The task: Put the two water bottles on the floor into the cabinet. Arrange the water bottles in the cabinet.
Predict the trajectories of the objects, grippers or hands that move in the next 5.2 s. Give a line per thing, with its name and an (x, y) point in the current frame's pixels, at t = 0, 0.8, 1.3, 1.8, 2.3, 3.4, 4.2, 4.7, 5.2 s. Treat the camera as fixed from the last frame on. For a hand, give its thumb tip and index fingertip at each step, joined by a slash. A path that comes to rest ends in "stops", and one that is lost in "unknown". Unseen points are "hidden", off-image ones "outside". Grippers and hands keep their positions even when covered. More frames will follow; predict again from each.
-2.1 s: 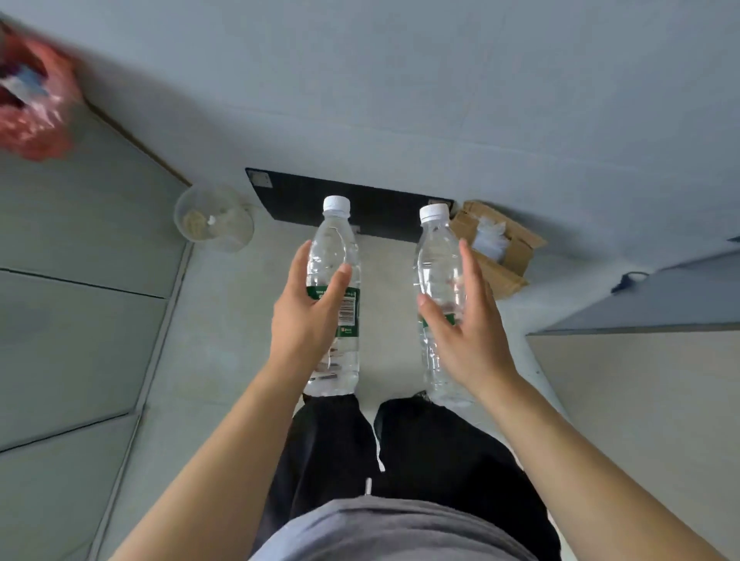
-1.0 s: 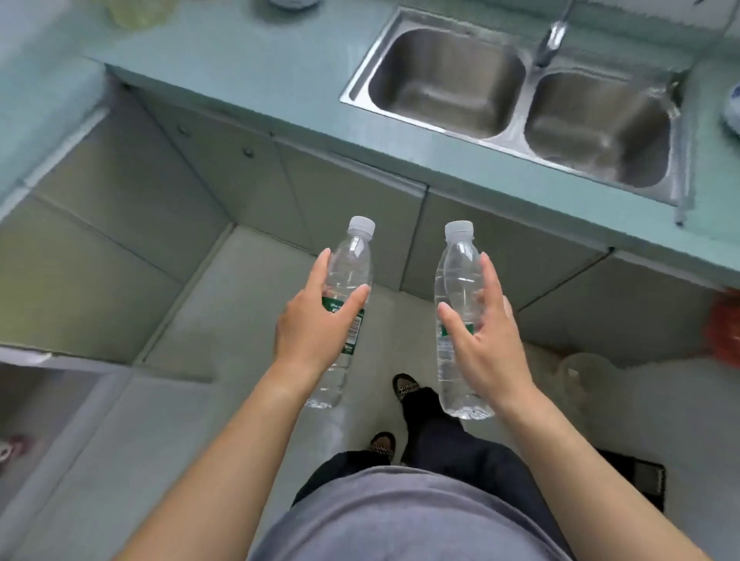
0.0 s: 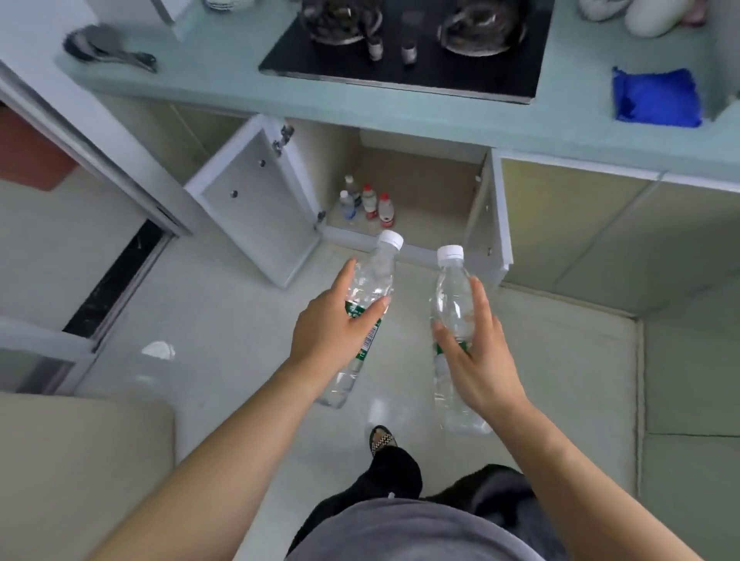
clear water bottle with green label and white cap: (360, 318) (307, 171) (316, 166) (345, 210) (362, 228) (367, 212) stops
clear water bottle with green label and white cap: (458, 338) (369, 165) (363, 178) (387, 211) (404, 231) (402, 230) (403, 213) (405, 219) (400, 220)
left hand: (384, 294)/(353, 253) (314, 138)/(295, 122) (325, 141)/(316, 130) (352, 198)/(345, 185) (369, 223)/(363, 209) (374, 217)/(363, 201) (371, 210)/(369, 199) (368, 211)/(367, 199) (352, 181)/(352, 174)
right hand: (438, 320)/(473, 271) (349, 144)/(362, 115) (350, 159)/(365, 136) (377, 202)/(388, 184) (397, 227)/(403, 213) (397, 229)/(402, 217) (396, 217)/(406, 204) (395, 217)/(406, 204) (372, 193)/(377, 183)

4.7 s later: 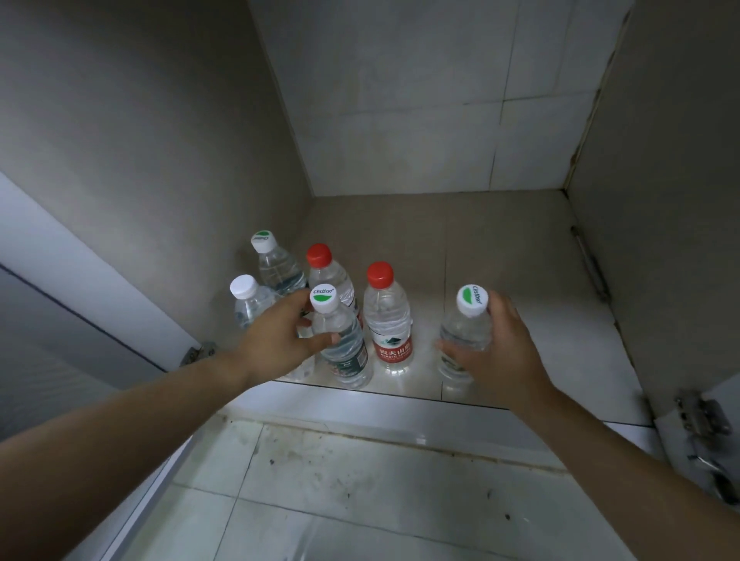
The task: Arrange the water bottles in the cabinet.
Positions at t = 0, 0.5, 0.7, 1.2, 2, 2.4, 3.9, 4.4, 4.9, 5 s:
clear water bottle with green label and white cap: (341, 341) (337, 335) (337, 335) (337, 335) (337, 335) (337, 335) (304, 262) (298, 263) stops
clear water bottle with green label and white cap: (465, 339) (443, 341) stops
water bottle with red cap and red label: (332, 278) (332, 278) (332, 278) (315, 282) (349, 258) (293, 249) (293, 249) (293, 249) (325, 261) (324, 261)
clear water bottle with green label and white cap: (279, 267) (279, 267) (279, 267) (280, 273) (280, 273) (271, 273) (268, 262) (265, 254) stops
left hand: (339, 335)/(331, 296) (272, 244)/(272, 227) (268, 240)/(271, 218) (273, 251)/(273, 230) (275, 247)/(275, 227) (266, 259)/(264, 235) (269, 234)/(272, 215) (270, 234)/(261, 204) (262, 268)/(264, 264) (266, 270)/(267, 266)
right hand: (435, 344)/(465, 291) (342, 272)/(356, 237) (305, 255)/(317, 223) (315, 276)/(312, 252) (362, 238)/(358, 215) (302, 295)/(309, 273) (314, 236)/(306, 219) (330, 230)/(325, 205) (368, 239)/(361, 219) (360, 229)/(362, 209)

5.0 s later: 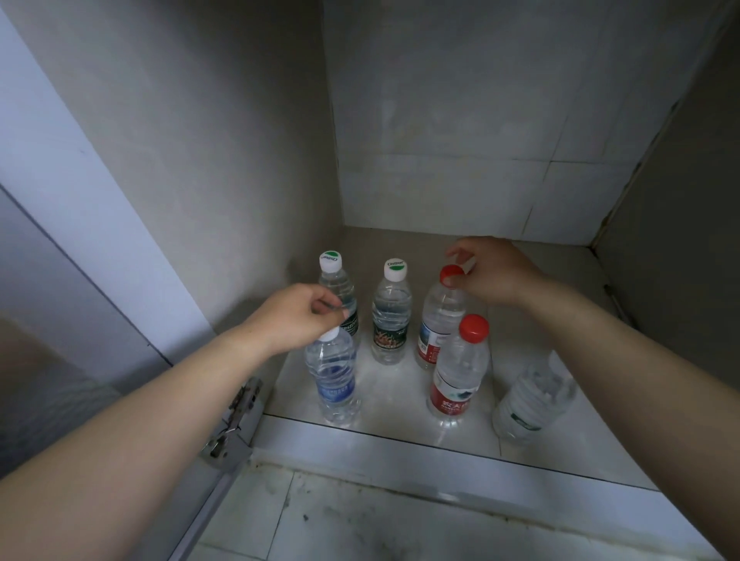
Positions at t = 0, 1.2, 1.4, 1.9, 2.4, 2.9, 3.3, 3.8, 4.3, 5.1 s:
clear water bottle with green label and white cap: (535, 400) (535, 400) (535, 400) (535, 400) (535, 400) (535, 400) (537, 398) (522, 396) (442, 405) (387, 354)
water bottle with red cap and red label: (441, 316) (439, 302) (439, 302) (441, 309) (443, 309) (444, 297) stops
water bottle with red cap and red label: (458, 369) (436, 367) (439, 370) (445, 374) (445, 374) (445, 374) (450, 380) (455, 383) (430, 372) (430, 372)
water bottle with blue label: (333, 374) (332, 371) (334, 370) (340, 359) (338, 362) (340, 364) (340, 356) (340, 356) (336, 365) (332, 358)
left hand: (350, 312)/(344, 306) (342, 348)/(347, 315) (343, 339)/(347, 312) (349, 321)/(354, 301) (338, 332)/(345, 309) (359, 323)/(364, 303) (455, 353)/(462, 309) (462, 361)/(466, 331) (344, 338)/(348, 311) (339, 331)/(339, 301)
right hand: (445, 278)/(443, 257) (430, 333)/(441, 325) (433, 344)/(446, 333) (447, 287)/(437, 264) (443, 287)/(441, 269) (466, 295)/(469, 264) (552, 383)/(545, 350) (536, 375)/(523, 352) (444, 371)/(430, 345) (389, 337)/(373, 300)

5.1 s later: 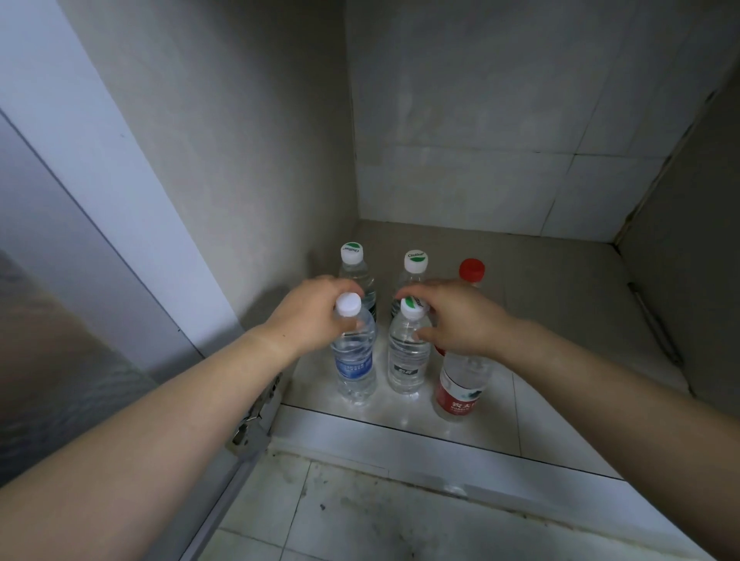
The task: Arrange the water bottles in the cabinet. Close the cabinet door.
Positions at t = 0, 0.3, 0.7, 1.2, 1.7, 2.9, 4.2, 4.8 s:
water bottle with red cap and red label: (467, 280) (467, 280) (467, 280) (467, 280) (460, 302) (467, 287) stops
water bottle with red cap and red label: (461, 379) (461, 379) (461, 379) (461, 379) (461, 379) (472, 360) (459, 353) (459, 353)
left hand: (362, 323)/(361, 292) (351, 319)/(353, 292) (365, 305)/(358, 284) (372, 276)/(359, 244) (372, 284)/(367, 258) (415, 325)/(420, 297) unknown
right hand: (413, 329)/(396, 292) (411, 329)/(397, 300) (402, 313)/(400, 285) (410, 272)/(406, 252) (459, 283)/(459, 260) (466, 341)/(462, 313) unknown

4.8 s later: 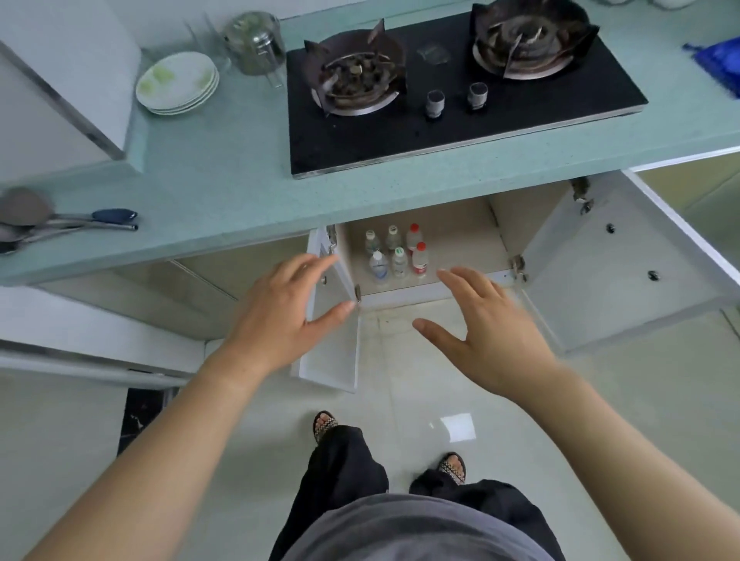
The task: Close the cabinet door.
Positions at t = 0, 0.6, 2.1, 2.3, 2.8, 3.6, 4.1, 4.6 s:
cabinet door with white frame: (328, 315) (328, 315) (398, 289) (390, 290) (396, 276) (386, 258) stops
left hand: (350, 300)/(333, 254) (275, 230)/(286, 203) (359, 209)/(372, 196) (404, 194)/(416, 183) (411, 189)/(421, 183) (417, 191)/(425, 181) (555, 217)/(551, 199) (729, 209)/(704, 184)
right hand: (415, 319)/(435, 263) (279, 278)/(309, 260) (414, 253)/(417, 246) (428, 259)/(431, 251) (451, 230)/(463, 222) (466, 217)/(493, 210) (620, 264)/(656, 247) outside

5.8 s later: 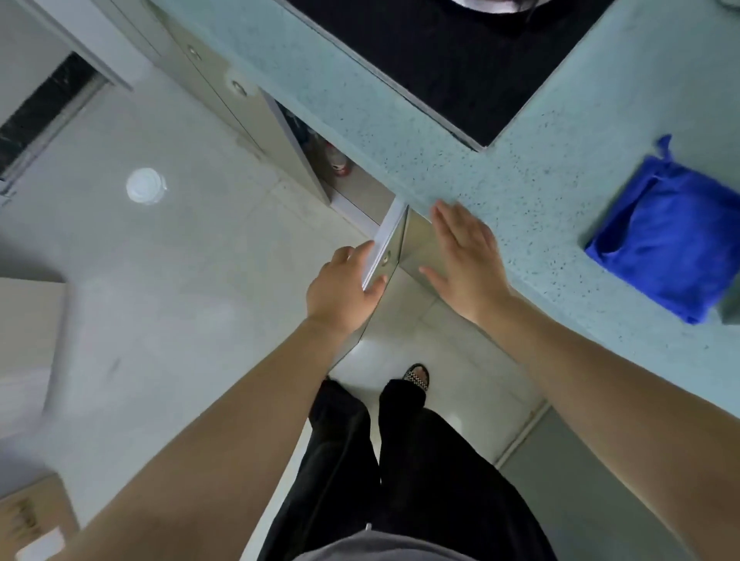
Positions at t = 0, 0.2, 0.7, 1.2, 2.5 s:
cabinet door with white frame: (376, 272) (374, 277) (354, 266) (320, 202) (331, 182)
left hand: (380, 274)/(372, 240) (364, 278)/(367, 249) (331, 255)/(337, 237) (293, 168)/(300, 161) (266, 117)/(264, 111)
right hand: (422, 261)/(439, 204) (437, 256)/(444, 203) (452, 232)/(447, 205) (377, 182)/(389, 152) (340, 156)/(355, 126)

